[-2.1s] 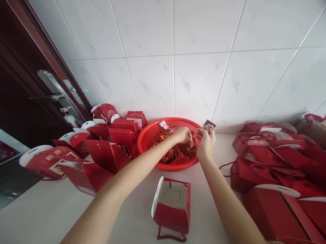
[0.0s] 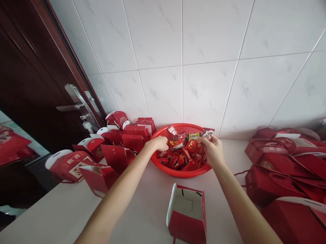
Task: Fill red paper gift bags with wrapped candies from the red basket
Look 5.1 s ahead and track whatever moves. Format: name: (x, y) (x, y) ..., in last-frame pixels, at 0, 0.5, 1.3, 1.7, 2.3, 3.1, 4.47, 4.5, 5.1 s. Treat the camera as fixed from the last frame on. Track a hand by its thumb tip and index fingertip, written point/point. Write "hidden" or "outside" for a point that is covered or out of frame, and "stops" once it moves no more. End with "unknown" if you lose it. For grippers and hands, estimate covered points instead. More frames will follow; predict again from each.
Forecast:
handful of wrapped candies: (203, 135) (203, 135) (203, 136) (199, 138) (198, 138) (196, 139) (195, 142) (195, 142) (196, 138)
left hand: (165, 150)/(166, 150) (170, 151)/(169, 150) (176, 132)/(176, 129) (178, 133)/(180, 134) (176, 123)/(176, 129) (180, 138)/(181, 131) (175, 138)/(176, 136) (176, 137)/(176, 135) (183, 143)/(190, 136)
right hand: (198, 137)/(203, 139) (197, 138)/(202, 139) (197, 138)/(202, 140) (194, 139)/(199, 140) (193, 141)/(199, 143) (190, 143)/(195, 144) (188, 143)/(193, 143) (188, 144)/(193, 144) (191, 142)/(193, 138)

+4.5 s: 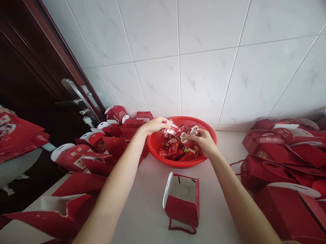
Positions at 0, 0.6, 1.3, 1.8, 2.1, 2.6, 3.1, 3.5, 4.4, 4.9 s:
handful of wrapped candies: (191, 134) (191, 130) (192, 130) (191, 130) (192, 130) (191, 130) (192, 129) (194, 128) (197, 127) (197, 127)
left hand: (173, 129)/(173, 128) (179, 135)/(187, 128) (165, 143)/(168, 143) unknown
right hand: (183, 135)/(189, 136) (187, 133)/(189, 130) (187, 132)/(189, 130) (187, 132)/(190, 130) (187, 133)/(189, 130) (187, 132)/(189, 130) (188, 131)/(190, 129) (190, 129)/(191, 127) (191, 128)/(195, 126) (191, 128)/(195, 126)

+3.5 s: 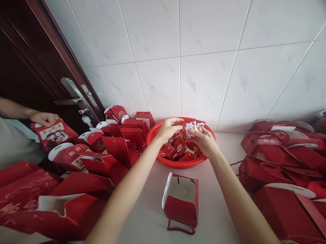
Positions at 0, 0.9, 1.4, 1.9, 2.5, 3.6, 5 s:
left hand: (184, 128)/(185, 121) (172, 137)/(173, 133) (177, 134)/(176, 130) (176, 128)/(177, 121) (174, 132)/(177, 126) (165, 137)/(166, 133) (170, 132)/(173, 126)

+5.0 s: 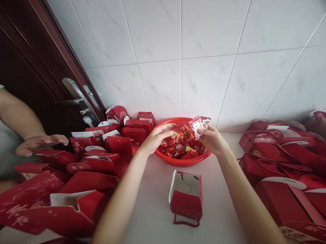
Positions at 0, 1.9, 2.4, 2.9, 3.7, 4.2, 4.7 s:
small red gift box with cord handles: (186, 194) (183, 201) (184, 206) (189, 201) (198, 200) (196, 202) (190, 208)
handful of wrapped candies: (199, 127) (205, 231) (189, 189) (196, 176) (210, 166) (212, 172) (206, 169)
left hand: (173, 132)/(176, 125) (176, 190)/(173, 199) (182, 202)/(181, 194) (174, 183)/(172, 193) (193, 170)/(202, 156) (186, 185)/(191, 192) (187, 194)/(194, 203)
right hand: (197, 130)/(199, 128) (215, 230)/(207, 239) (188, 210)/(184, 193) (195, 184)/(203, 182) (211, 172)/(207, 170) (211, 177)/(204, 172) (203, 178)/(207, 176)

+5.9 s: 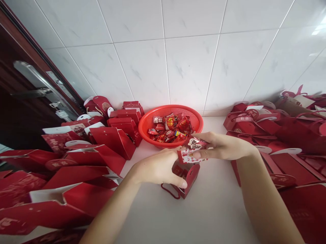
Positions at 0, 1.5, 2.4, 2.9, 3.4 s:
small red gift box with cord handles: (184, 177) (174, 177) (169, 174) (170, 174) (177, 177)
handful of wrapped candies: (193, 150) (180, 160) (172, 169) (173, 172) (179, 173)
left hand: (188, 186)/(198, 158) (177, 166)/(174, 168) (165, 186)/(165, 168) (163, 177)/(170, 159) (169, 185)/(172, 167)
right hand: (192, 156)/(190, 155) (182, 170)/(174, 164) (175, 156)/(182, 157) (182, 160)/(180, 160) (190, 162)/(191, 165)

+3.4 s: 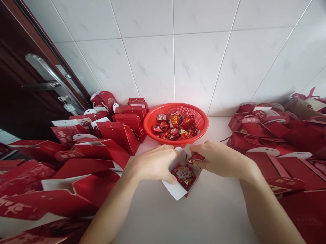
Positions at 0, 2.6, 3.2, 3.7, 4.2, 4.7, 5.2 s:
small red gift box with cord handles: (182, 174) (185, 177) (186, 174) (185, 175) (186, 176) (186, 175) (190, 179)
right hand: (195, 160)/(196, 163) (192, 167)/(198, 168) (206, 164)/(200, 163) (193, 168)/(187, 154) (191, 166)/(187, 155) (190, 167)/(188, 154) (204, 157)/(198, 149)

